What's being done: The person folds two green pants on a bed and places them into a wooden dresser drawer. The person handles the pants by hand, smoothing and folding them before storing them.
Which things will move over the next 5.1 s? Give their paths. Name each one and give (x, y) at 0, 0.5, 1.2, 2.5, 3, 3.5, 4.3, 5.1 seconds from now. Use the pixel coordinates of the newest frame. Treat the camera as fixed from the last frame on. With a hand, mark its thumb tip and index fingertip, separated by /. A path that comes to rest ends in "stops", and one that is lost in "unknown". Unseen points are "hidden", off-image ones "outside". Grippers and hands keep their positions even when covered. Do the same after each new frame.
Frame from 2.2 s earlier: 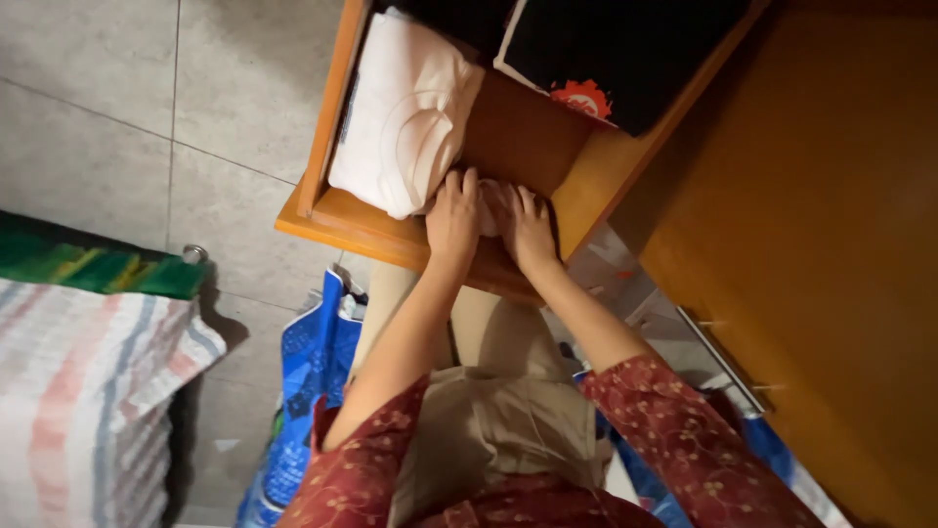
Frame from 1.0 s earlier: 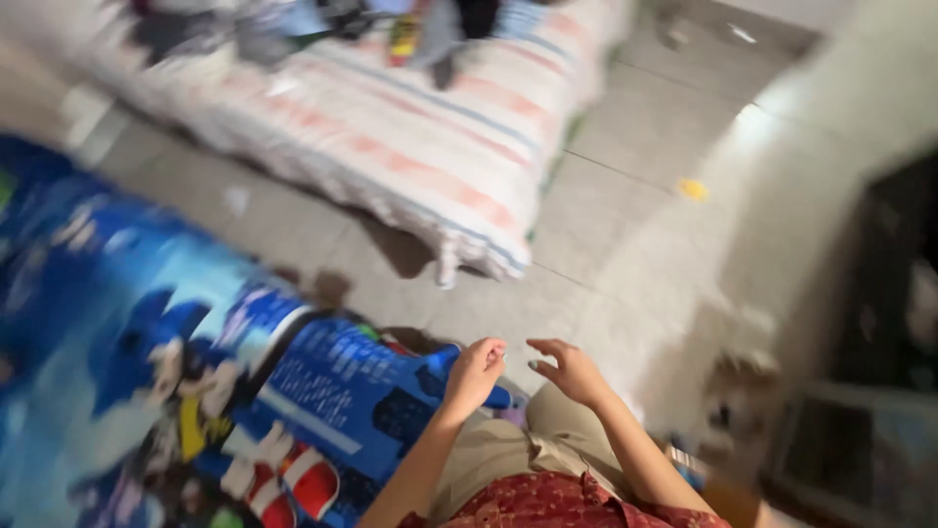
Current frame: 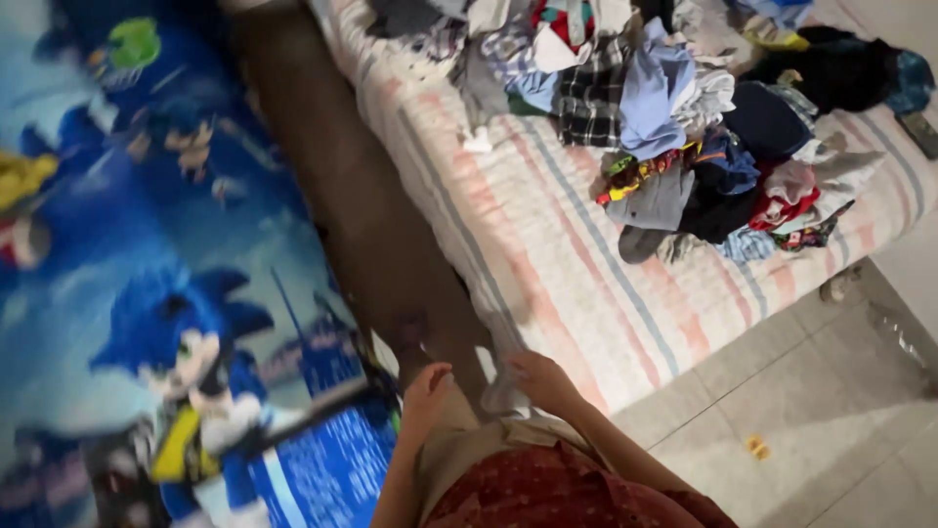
green garment: (523, 106) (523, 106) (523, 106) (523, 106) (523, 106) (521, 109) (518, 115) (528, 66)
light blue button shirt: (654, 91) (654, 91) (654, 91) (654, 91) (654, 91) (674, 55) (600, 58) (600, 58)
left hand: (446, 378)/(446, 366) (388, 223)/(392, 219) (450, 113)/(451, 106) (538, 82)/(545, 87) (639, 87)/(643, 96) outside (525, 139)/(519, 137) (508, 79)/(511, 83)
right hand: (515, 379)/(510, 356) (450, 248)/(451, 237) (564, 135)/(566, 133) (557, 142)/(552, 153) (590, 148)/(591, 153) (607, 168)/(607, 173) (566, 140)/(570, 146) (532, 83)/(531, 92)

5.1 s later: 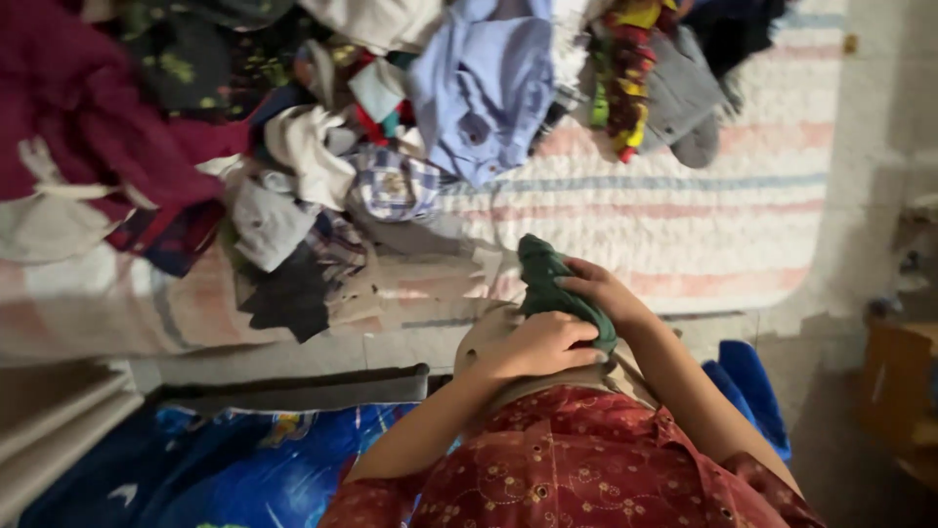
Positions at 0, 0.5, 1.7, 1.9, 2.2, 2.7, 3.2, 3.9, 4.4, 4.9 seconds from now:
green garment: (557, 290) (680, 323) (741, 354) (718, 296) (666, 203) (651, 200) (752, 196) (750, 298) (770, 303) (856, 267)
left hand: (594, 352)/(592, 342) (607, 307)/(620, 281) (628, 382)/(620, 360) (643, 256)/(651, 229) (568, 217)/(548, 208) (584, 282)/(576, 277) (614, 268)/(607, 269) (664, 342)/(666, 322) (641, 304)/(642, 295) (694, 297)/(698, 275)
right hand: (564, 280)/(551, 266) (724, 338)/(722, 314) (889, 354)/(887, 340) (874, 245)/(869, 236) (754, 222)/(776, 202) (725, 278)/(737, 279) (912, 269)/(900, 261) (894, 284)/(895, 283) outside outside

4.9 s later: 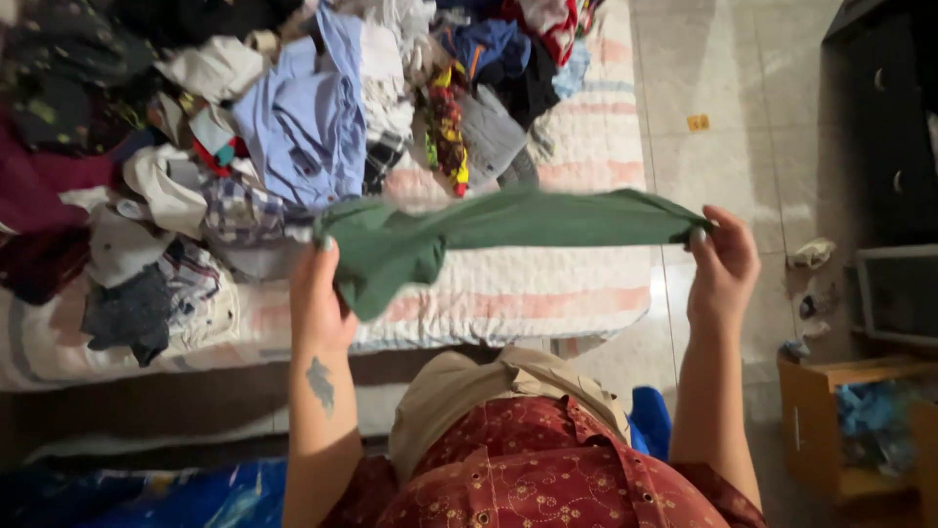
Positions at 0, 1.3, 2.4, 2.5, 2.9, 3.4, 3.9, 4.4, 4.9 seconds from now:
green garment: (495, 226) (504, 242) (489, 283) (497, 276) (499, 180) (507, 240) (503, 274) (502, 250) (504, 253)
left hand: (328, 243)/(349, 231) (367, 264)/(373, 251) (316, 298)/(330, 295) (329, 288)/(342, 279) (340, 191)/(353, 188) (426, 330)/(430, 327) (433, 372)/(439, 373) (417, 280)/(409, 283) (415, 305)/(409, 300)
right hand: (692, 235)/(702, 212) (667, 240)/(670, 222) (710, 252)/(726, 247) (702, 245)/(717, 235) (685, 190)/(699, 179) (613, 306)/(610, 293) (599, 331)/(592, 322) (587, 278)/(592, 268) (594, 289)/(593, 288)

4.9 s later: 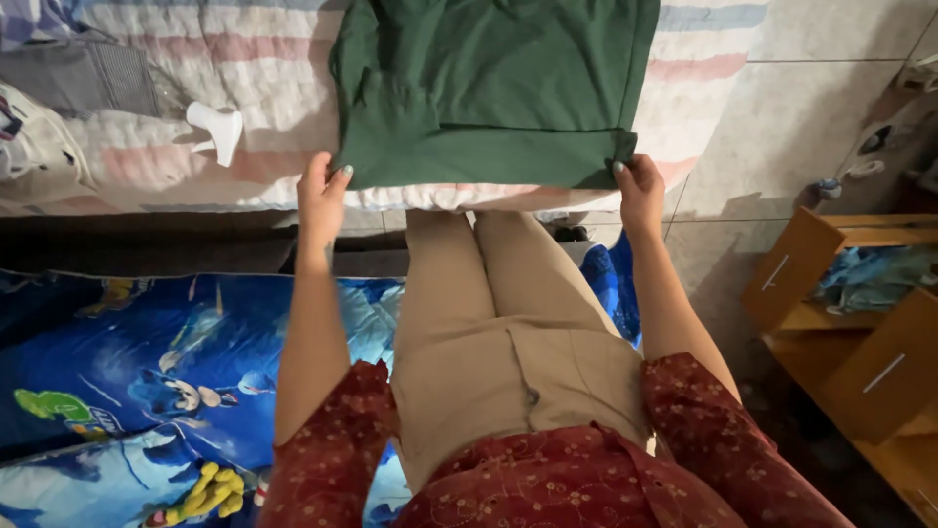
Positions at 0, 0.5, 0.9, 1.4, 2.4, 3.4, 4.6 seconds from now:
green garment: (491, 88) (490, 93) (492, 90) (487, 81) (484, 111) stops
left hand: (347, 170)/(338, 159) (362, 163)/(343, 147) (333, 61)/(312, 32) outside (322, 106)/(322, 97) (355, 182)/(354, 181) (345, 188)/(339, 183)
right hand: (618, 166)/(617, 161) (611, 169)/(616, 167) (647, 94)/(663, 77) (634, 35)/(648, 27) (622, 132)/(634, 109) (602, 177)/(604, 159) (607, 184)/(606, 173)

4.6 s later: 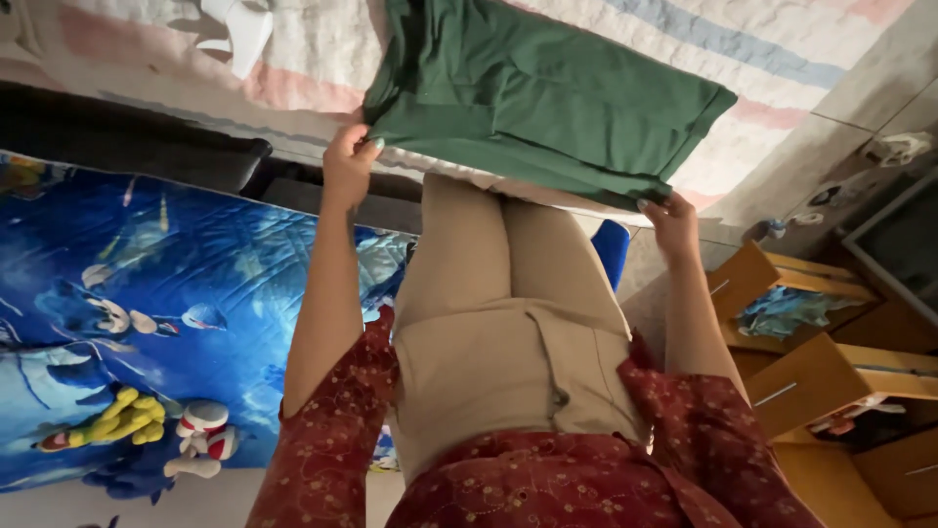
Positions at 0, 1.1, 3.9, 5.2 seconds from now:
green garment: (542, 100) (551, 96) (520, 84) (572, 82)
left hand: (380, 143)/(372, 134) outside/(413, 11) outside outside
right hand: (643, 204)/(644, 192) (692, 125)/(672, 132) (576, 18)/outside (765, 72)/(765, 66)

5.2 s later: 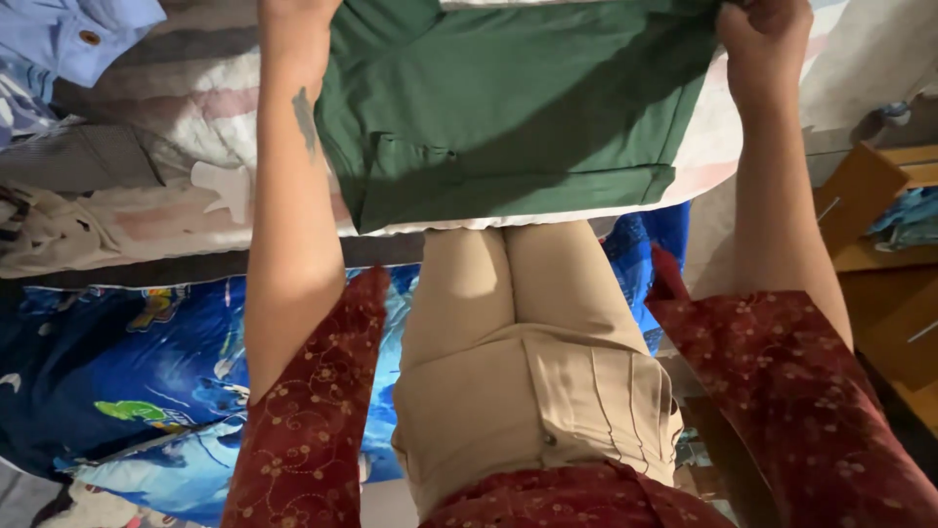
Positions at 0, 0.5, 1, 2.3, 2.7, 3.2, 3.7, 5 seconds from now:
green garment: (510, 110) (510, 144) (508, 142) (509, 141) (509, 141) (506, 150) (530, 162) (505, 150)
left hand: outside (364, 165)/(365, 156) (363, 175)/(375, 166) (412, 107)/(356, 54) (465, 163)/(438, 128) (647, 187)/(648, 169) (642, 226)/(622, 190) (547, 197)/(560, 187)
right hand: (735, 15)/(732, 9) (690, 119)/(693, 116) (684, 121)/(681, 117) (497, 130)/(514, 69) (714, 81)/(708, 41) (681, 125)/(682, 105) (726, 57)/(688, 67) (543, 92)/(548, 88)

